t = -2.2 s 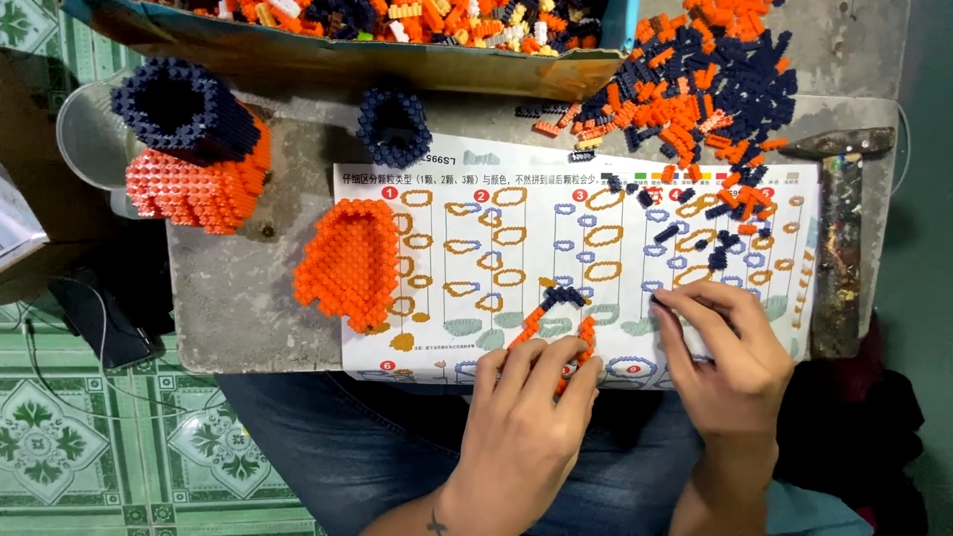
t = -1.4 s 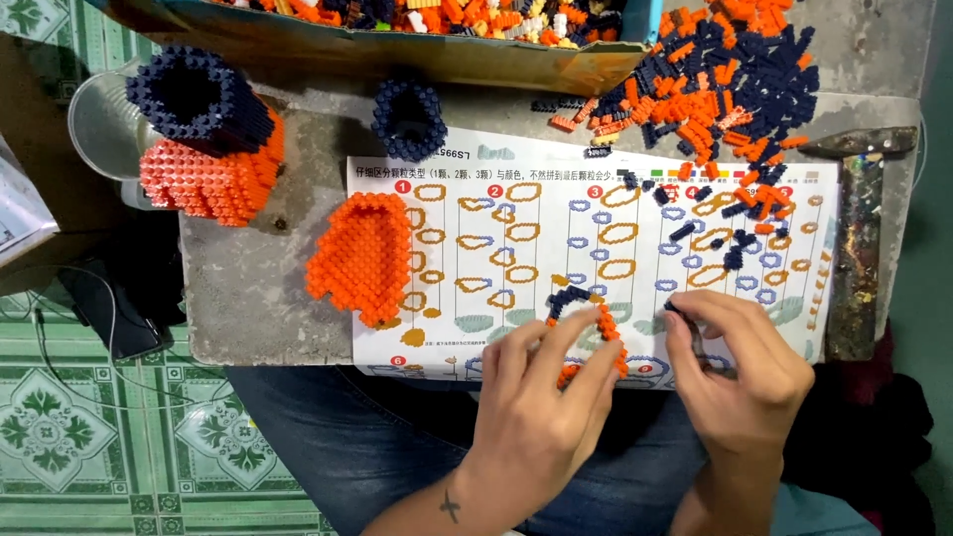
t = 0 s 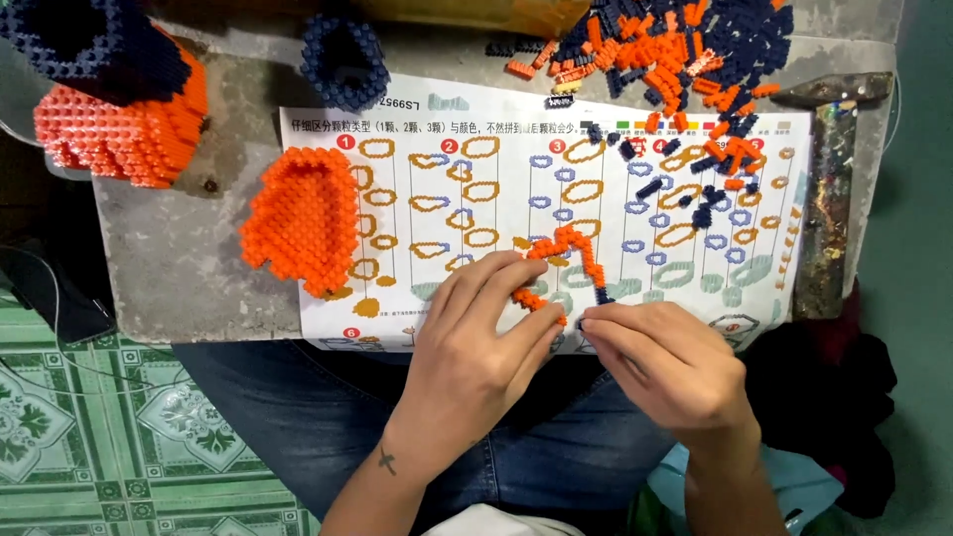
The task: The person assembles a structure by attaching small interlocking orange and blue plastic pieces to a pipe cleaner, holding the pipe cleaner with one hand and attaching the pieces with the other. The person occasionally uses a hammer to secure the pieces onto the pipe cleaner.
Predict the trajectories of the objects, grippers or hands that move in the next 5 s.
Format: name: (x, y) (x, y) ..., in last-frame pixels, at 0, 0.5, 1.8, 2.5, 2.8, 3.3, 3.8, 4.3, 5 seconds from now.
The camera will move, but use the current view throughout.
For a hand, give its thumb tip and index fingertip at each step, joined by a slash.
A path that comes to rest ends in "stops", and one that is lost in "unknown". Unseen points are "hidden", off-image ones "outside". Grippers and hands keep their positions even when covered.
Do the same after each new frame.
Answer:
orange and navy brick ring: (563, 277) (558, 279) (561, 275) (565, 269) (564, 274) (556, 268) (556, 285) (580, 340) (580, 387)
small navy brick: hidden hidden hidden hidden hidden (708, 188) (643, 290) (623, 319) hidden
left hand: (551, 331)/(554, 306) (553, 328)/(554, 304) (557, 321)/(555, 300) (557, 318)/(557, 292) (555, 321)/(553, 297) (555, 328)/(551, 298) (575, 308)/(580, 240) (580, 330)/(592, 307) (599, 367)/(607, 347)
right hand: (587, 335)/(593, 327) (581, 344)/(574, 319) (583, 336)/(578, 314) (584, 334)/(579, 314) (580, 342)/(572, 318) (700, 196)/(707, 173) (638, 306)/(651, 282) (633, 320)/(639, 315) (609, 349)/(617, 351)

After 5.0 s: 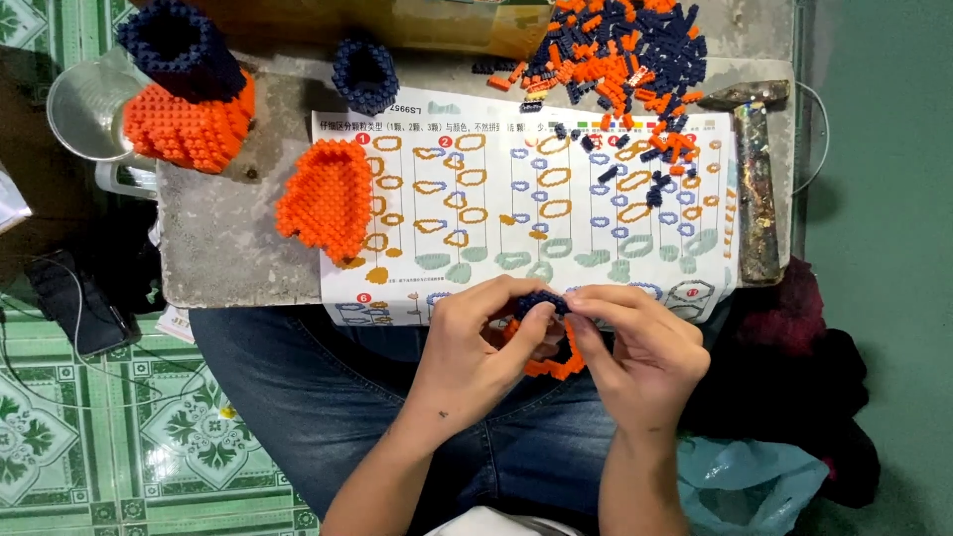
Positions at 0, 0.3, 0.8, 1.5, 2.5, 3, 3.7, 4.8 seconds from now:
orange and navy brick ring: (543, 337) (536, 332) (534, 327) (539, 327) (543, 329) (547, 334) (504, 276) (513, 260)
worn metal hammer: (755, 176) (755, 176) (755, 176) (755, 176) (755, 176) (755, 176) (755, 176) (594, 272)
left hand: (555, 312)/(562, 299) (546, 317)/(549, 295) (547, 322)/(554, 298) (554, 323)/(569, 301) (559, 327)/(574, 309) (565, 337)/(576, 319) (515, 257)/(513, 242) (553, 294)/(481, 212)
right hand: (566, 307)/(572, 305) (564, 326)/(575, 303) (563, 332)/(573, 313) (568, 335)/(588, 313) (570, 339)/(591, 314) (572, 346)/(597, 318) (739, 253)/(778, 215) (624, 338)/(632, 295)

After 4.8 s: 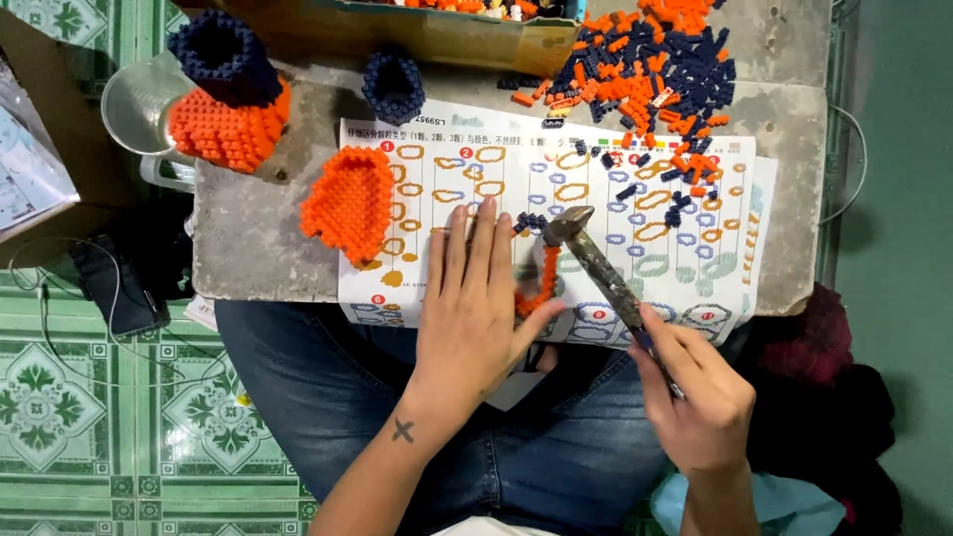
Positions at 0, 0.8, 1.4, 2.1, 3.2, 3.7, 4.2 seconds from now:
orange and navy brick ring: (529, 266) (508, 289) (477, 381) (506, 378) (529, 380) (550, 357) (551, 360)
shallow orange brick shell: (348, 205) (348, 205) (348, 205) (348, 205) (348, 205) (337, 208) (382, 253)
worn metal hammer: (608, 283) (795, 246) (768, 242) (756, 232) stops
left hand: (567, 303)/(500, 219) (512, 342)/(474, 261) (471, 433)/(448, 344) (500, 425)/(478, 341) (425, 343)/(396, 314) (385, 255)/(307, 190) (427, 306)/(348, 235)
right hand: (636, 351)/(645, 309) (785, 312)/(822, 268) (742, 314)/(779, 264) (539, 362)/(546, 324) (554, 356)/(562, 328) (580, 346)/(591, 317) (581, 348)/(593, 319)

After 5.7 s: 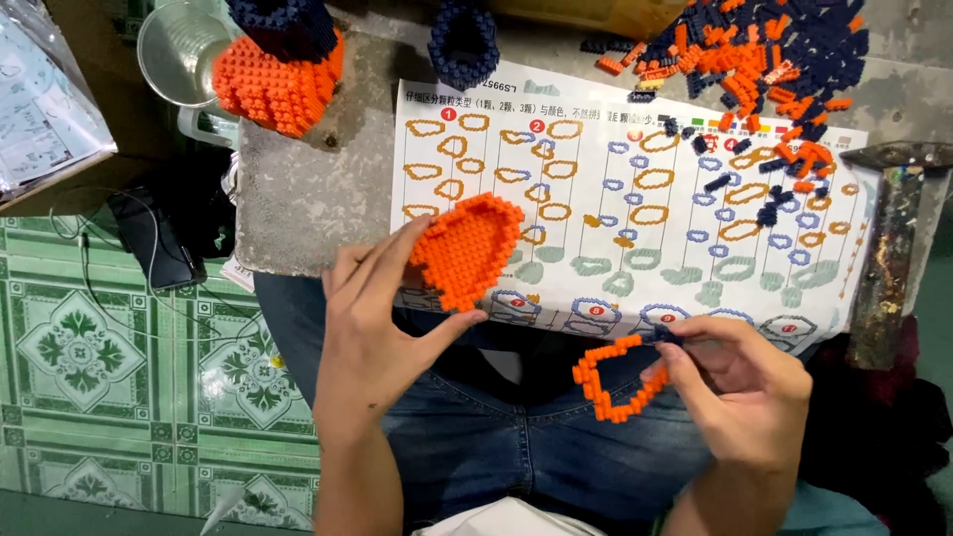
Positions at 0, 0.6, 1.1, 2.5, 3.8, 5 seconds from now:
orange and navy brick ring: (622, 375) (503, 242) (491, 245) (504, 248) hidden (624, 421)
shallow orange brick shell: (466, 252) (492, 248) (480, 250) (493, 256) (650, 417) (623, 397)
left hand: (480, 320)/(431, 221) (505, 337)/(454, 218) (510, 309)/(458, 219) (484, 326)/(441, 214) (639, 457)/(628, 421) (607, 439)/(589, 397)
right hand: (663, 360)/(677, 329) (546, 217)/(553, 189) (527, 207)/(529, 184) (551, 225)/(539, 187) (656, 445)/(686, 404) (624, 441)/(666, 402)

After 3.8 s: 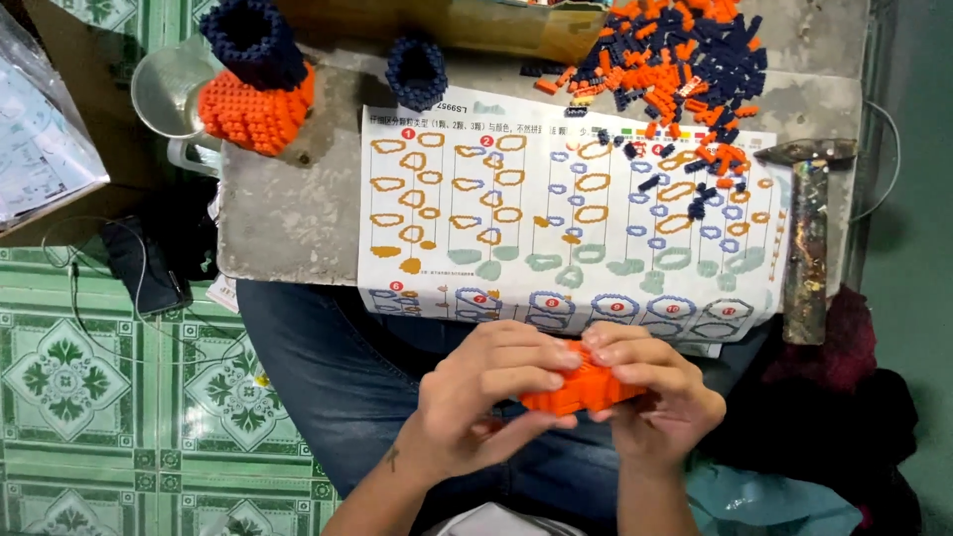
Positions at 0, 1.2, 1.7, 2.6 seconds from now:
orange and navy brick ring: hidden (564, 392) (561, 366) (559, 358)
shallow orange brick shell: (581, 383) (561, 370) (560, 364) (557, 355)
left hand: (572, 418)/(555, 381) (548, 408)/(527, 367) (530, 371)/(534, 315) (518, 365)/(532, 315)
right hand: (593, 412)/(618, 374) (570, 415)/(602, 374) (592, 374)/(594, 317) (587, 365)/(597, 312)

